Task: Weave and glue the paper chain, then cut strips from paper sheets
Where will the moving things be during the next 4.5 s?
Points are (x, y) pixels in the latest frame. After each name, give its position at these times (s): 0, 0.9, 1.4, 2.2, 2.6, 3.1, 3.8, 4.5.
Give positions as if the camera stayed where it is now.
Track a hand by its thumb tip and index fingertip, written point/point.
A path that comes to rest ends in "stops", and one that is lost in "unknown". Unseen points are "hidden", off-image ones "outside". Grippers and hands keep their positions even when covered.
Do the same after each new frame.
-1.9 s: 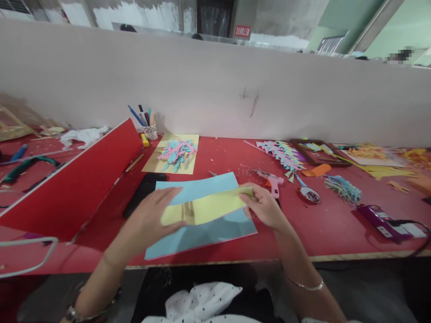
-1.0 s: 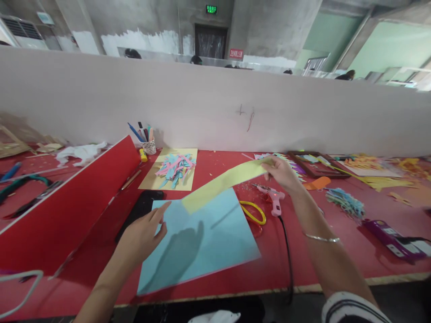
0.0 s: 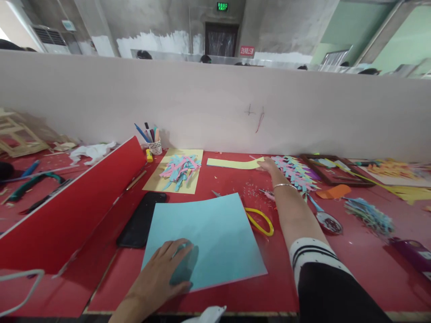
red and yellow scissors: (255, 220) (241, 212) (226, 166) (222, 174) stops
light blue paper sheet: (202, 240) (192, 254) (200, 241) (201, 238) (209, 234) (211, 247) (210, 250) (219, 247)
left hand: (178, 279)/(193, 249) (142, 305)/(172, 289) (161, 281)/(185, 271) (172, 266)/(180, 274) (187, 274)/(188, 267) (184, 252)/(179, 263) (191, 237)/(191, 230) (186, 227)/(171, 240)
right hand: (252, 156)/(253, 154) (252, 228)/(247, 223) (227, 175)/(229, 173) (229, 293)/(215, 260) (237, 288)/(226, 262) (242, 250)/(243, 251) (236, 226)/(235, 229) (200, 242)/(201, 230)

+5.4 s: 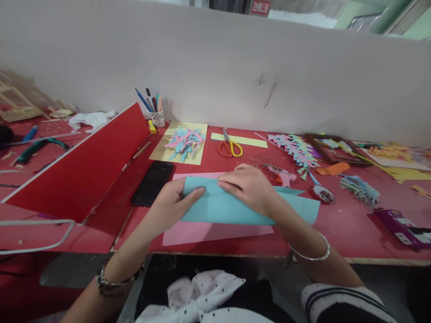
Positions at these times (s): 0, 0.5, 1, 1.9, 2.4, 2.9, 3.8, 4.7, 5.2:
light blue paper sheet: (239, 205) (241, 205) (227, 202) (205, 205) (182, 207) (196, 211) (215, 212) stops
left hand: (206, 190)/(197, 200) (213, 190)/(197, 203) (187, 185)/(172, 202) (189, 190)/(183, 197) (195, 188)/(188, 194) (210, 190)/(203, 198) (206, 196)/(204, 199) (210, 223)/(216, 207) (173, 225)/(182, 208)
right hand: (217, 183)/(215, 188) (216, 183)/(219, 188) (228, 183)/(231, 189) (225, 188)/(230, 194) (235, 183)/(239, 190) (213, 192)/(221, 203) (216, 194)/(219, 197) stops

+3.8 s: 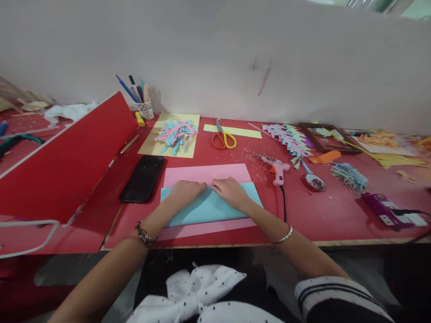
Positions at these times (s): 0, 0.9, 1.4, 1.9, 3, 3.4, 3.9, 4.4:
light blue paper sheet: (209, 205) (210, 204) (209, 204) (213, 202) (210, 204) (212, 204) (207, 204) (232, 205)
left hand: (200, 189)/(198, 192) (204, 216)/(209, 200) (167, 220)/(175, 203) (164, 224)/(174, 202) (162, 221)/(173, 200) (198, 222)/(201, 202) (216, 193)/(208, 197) (128, 163)/(132, 171)
right hand: (210, 187)/(212, 190) (210, 187)/(212, 190) (211, 187)/(214, 191) (190, 219)/(184, 210) (267, 229)/(259, 218) (228, 223)/(222, 206) (216, 192)/(219, 195) (259, 187)/(254, 191)

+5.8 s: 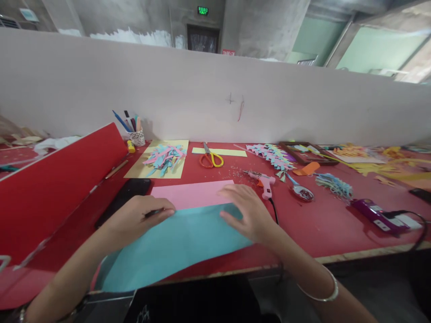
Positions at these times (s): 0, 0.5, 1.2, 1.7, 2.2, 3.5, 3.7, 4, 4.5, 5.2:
light blue paper sheet: (178, 240) (188, 242) (180, 253) (199, 245) (184, 242) (219, 221) (218, 220) (217, 217) (202, 239) (201, 226)
pink hot glue gun: (264, 181) (266, 179) (263, 169) (264, 180) stops
left hand: (171, 210)/(168, 221) (175, 214)/(169, 226) (175, 220)/(172, 232) (188, 217)/(189, 223) (173, 215)/(169, 226) (143, 200)/(153, 193) (179, 226)/(173, 188) (173, 220)/(182, 220) (180, 260)/(156, 256) (184, 228)/(198, 218)
right hand: (229, 205)/(223, 193) (268, 189)/(267, 185) (265, 181)/(265, 174) (212, 219)/(206, 215) (238, 214)/(238, 222) (233, 197)/(240, 207) (230, 193)/(238, 202) (226, 191)/(234, 200) (214, 273)/(201, 237) (221, 199)/(228, 203)

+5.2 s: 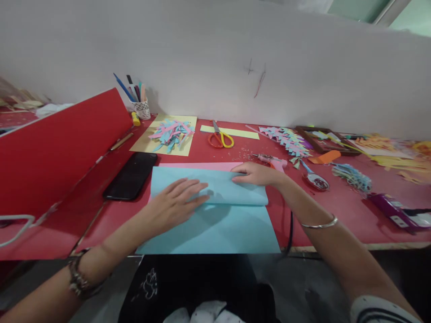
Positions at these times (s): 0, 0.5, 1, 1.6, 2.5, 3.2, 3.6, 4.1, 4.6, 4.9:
light blue paper sheet: (209, 205) (207, 209) (207, 197) stops
left hand: (191, 205)/(206, 197) (199, 241)/(206, 201) (194, 225)/(194, 226) (190, 205)/(187, 209) (187, 199)/(182, 208) (183, 204)/(179, 206) (169, 204)/(171, 205) (202, 260)/(210, 225) (200, 266)/(209, 225) (187, 274)/(193, 225)
right hand: (231, 180)/(239, 184) (221, 264)/(207, 223) (228, 222)/(231, 229) (224, 206)/(227, 208) (228, 199)/(230, 209) (199, 206)/(202, 209) (207, 204)/(209, 209) stops

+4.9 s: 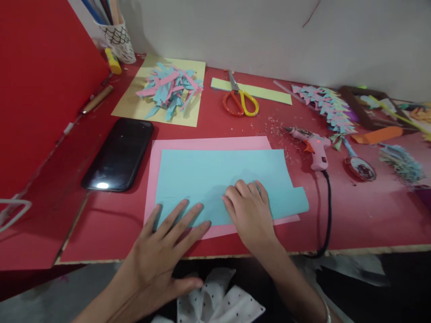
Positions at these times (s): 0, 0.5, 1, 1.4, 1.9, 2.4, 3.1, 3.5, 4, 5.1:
left hand: (205, 282)/(209, 223) (187, 270)/(191, 227) (248, 254)/(255, 211) (242, 271)/(257, 218) (243, 277)/(255, 217) (224, 286)/(238, 223) (165, 280)/(179, 235) (169, 267)/(173, 222) (225, 271)/(241, 220) (216, 240)/(219, 204)
right hand: (225, 194)/(225, 201) (259, 193)/(261, 198) (263, 193)/(263, 198) (271, 191)/(271, 201) (273, 190)/(270, 200) (273, 190)/(271, 200) (272, 191)/(270, 198) (270, 189)/(269, 195) (285, 187)/(284, 192) (232, 253)/(224, 218)

